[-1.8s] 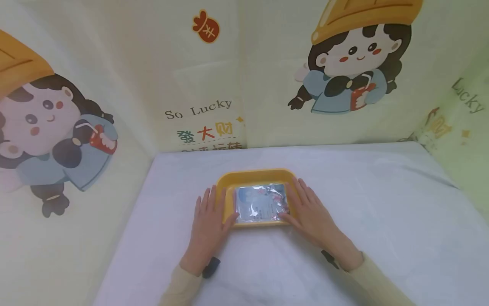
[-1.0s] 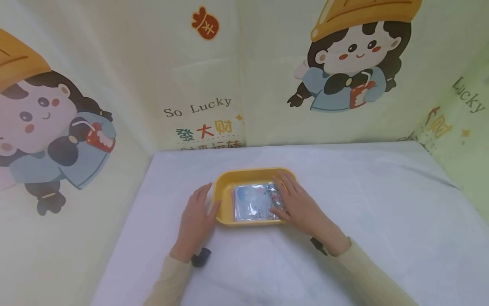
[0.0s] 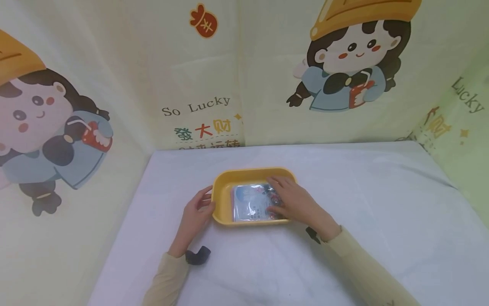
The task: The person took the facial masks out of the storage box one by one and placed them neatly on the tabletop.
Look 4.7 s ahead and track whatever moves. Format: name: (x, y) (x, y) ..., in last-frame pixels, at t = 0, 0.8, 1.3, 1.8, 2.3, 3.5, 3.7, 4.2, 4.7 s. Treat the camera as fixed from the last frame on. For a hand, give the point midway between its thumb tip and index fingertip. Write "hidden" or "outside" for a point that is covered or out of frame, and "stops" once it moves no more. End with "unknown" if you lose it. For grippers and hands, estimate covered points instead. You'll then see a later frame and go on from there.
blue floral facial mask packet: (259, 201) (259, 201) (261, 205) (263, 204) (262, 205) (264, 201) (265, 200) (269, 191) (277, 182)
right hand: (267, 196) (265, 201) (266, 201) (269, 194) (267, 190) (273, 185) (275, 184) (280, 175) (290, 166)

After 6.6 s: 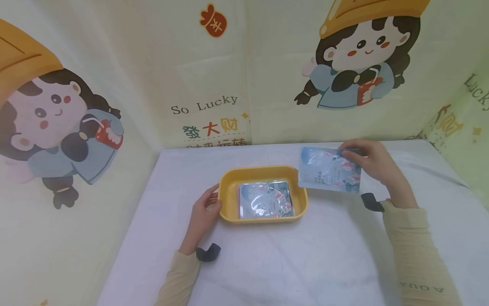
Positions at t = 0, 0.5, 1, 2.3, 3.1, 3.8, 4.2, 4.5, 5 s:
blue floral facial mask packet: (329, 170) (336, 170) (337, 171) (323, 178) stops
right hand: (343, 152) (350, 152) (351, 153) (331, 163) (327, 169) (325, 166) (318, 167) (311, 170) (302, 175)

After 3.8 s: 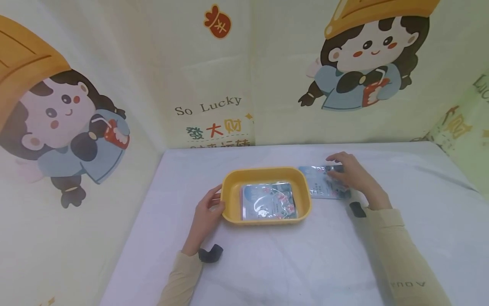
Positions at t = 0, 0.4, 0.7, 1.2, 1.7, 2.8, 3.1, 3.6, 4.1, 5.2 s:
right hand: (330, 168) (322, 169) (315, 172) (305, 177) (293, 184) (276, 192) (276, 195) (274, 196) (274, 192) (276, 187)

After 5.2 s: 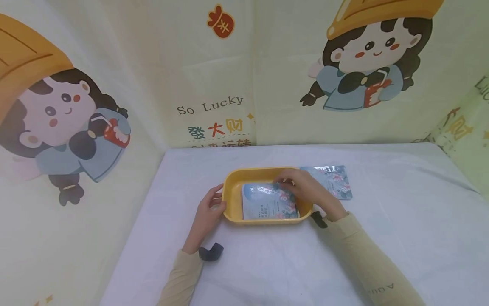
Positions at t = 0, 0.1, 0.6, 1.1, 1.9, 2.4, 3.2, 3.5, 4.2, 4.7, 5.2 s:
blue floral facial mask packet: (269, 201) (269, 201) (269, 199) (273, 195) (286, 187) (297, 185) (316, 181) (320, 178) (331, 177) (343, 177) (352, 178)
right hand: (277, 187) (277, 186) (278, 184) (284, 181) (301, 173) (312, 168) (328, 164) (333, 162) (348, 158) (360, 158) (370, 160)

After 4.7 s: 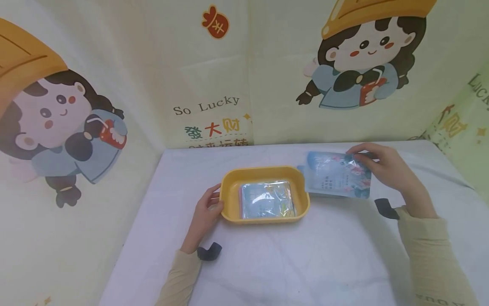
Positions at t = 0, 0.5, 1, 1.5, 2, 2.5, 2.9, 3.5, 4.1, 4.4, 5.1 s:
blue floral facial mask packet: (338, 175) (347, 177) (359, 178) (368, 178) (373, 177) (378, 180) (377, 179) (376, 179) (373, 183) stops
right hand: (355, 156) (365, 158) (377, 160) (384, 160) (388, 158) (389, 161) (390, 161) (388, 162) (387, 163) (387, 164) (376, 165)

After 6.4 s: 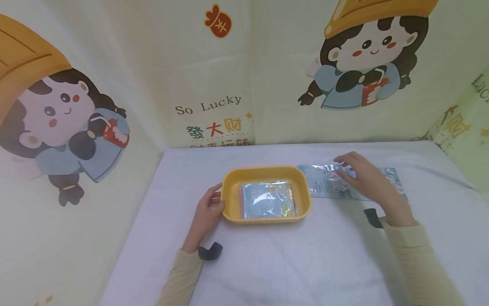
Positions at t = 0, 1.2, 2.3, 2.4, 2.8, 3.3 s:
right hand: (337, 170) (300, 182) (279, 190) (278, 191) (275, 194) (272, 199)

